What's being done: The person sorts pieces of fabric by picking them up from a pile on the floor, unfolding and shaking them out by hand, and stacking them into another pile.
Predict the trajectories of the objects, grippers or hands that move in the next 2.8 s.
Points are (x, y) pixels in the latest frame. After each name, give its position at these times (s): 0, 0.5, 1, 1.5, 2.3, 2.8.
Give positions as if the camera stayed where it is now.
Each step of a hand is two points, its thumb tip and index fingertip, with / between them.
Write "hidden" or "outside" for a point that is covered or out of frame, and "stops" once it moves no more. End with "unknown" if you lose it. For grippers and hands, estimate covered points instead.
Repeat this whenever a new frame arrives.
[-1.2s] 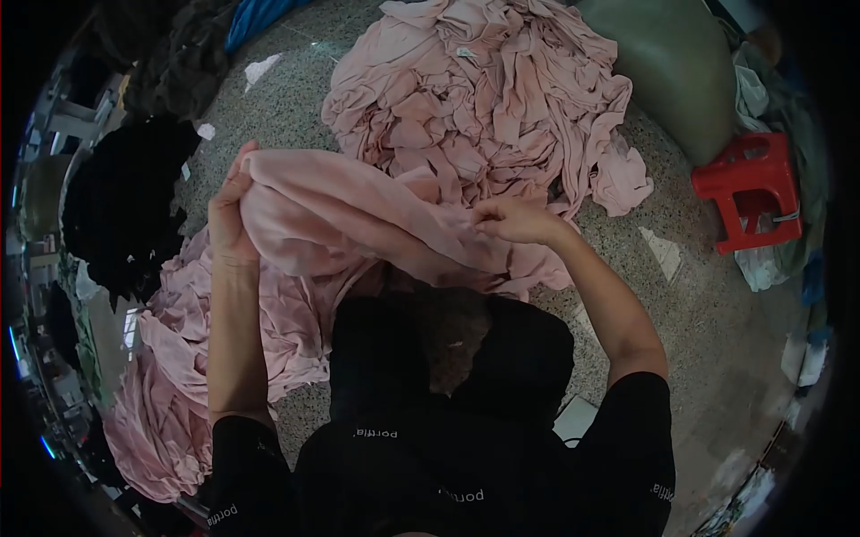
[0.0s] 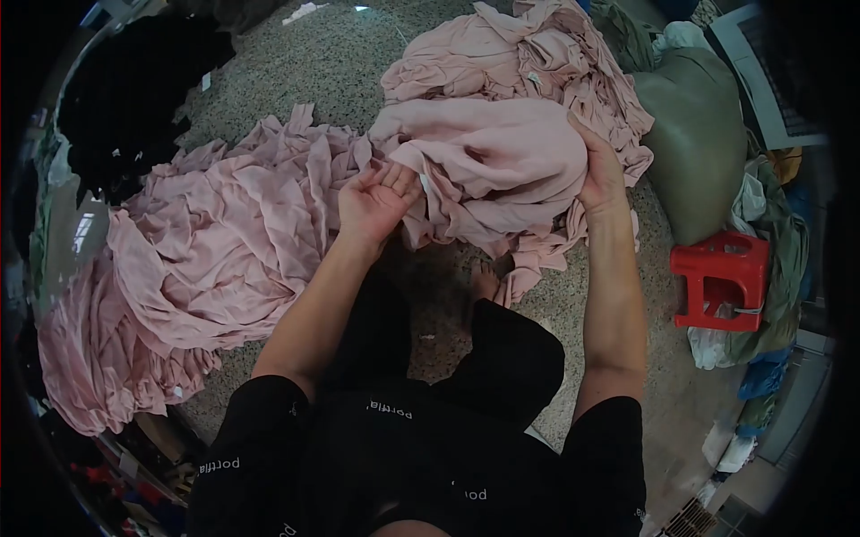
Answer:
pink garment with white tag: (484, 164) (447, 178) (440, 223) (150, 190) (270, 208) (270, 208)
pink fabric piece: (532, 260) (532, 260) hidden hidden (525, 264) (498, 259)
left hand: (376, 169)/(400, 160) (431, 211)/(449, 208) (350, 127)/(354, 120) (49, 289)/(39, 273) (111, 310)/(104, 311) (491, 219)/(503, 236)
right hand: (566, 118)/(543, 112) (506, 191)/(511, 152) (452, 223)/(446, 199) (253, 259)/(233, 246) (514, 267)/(524, 260) (478, 307)/(469, 304)

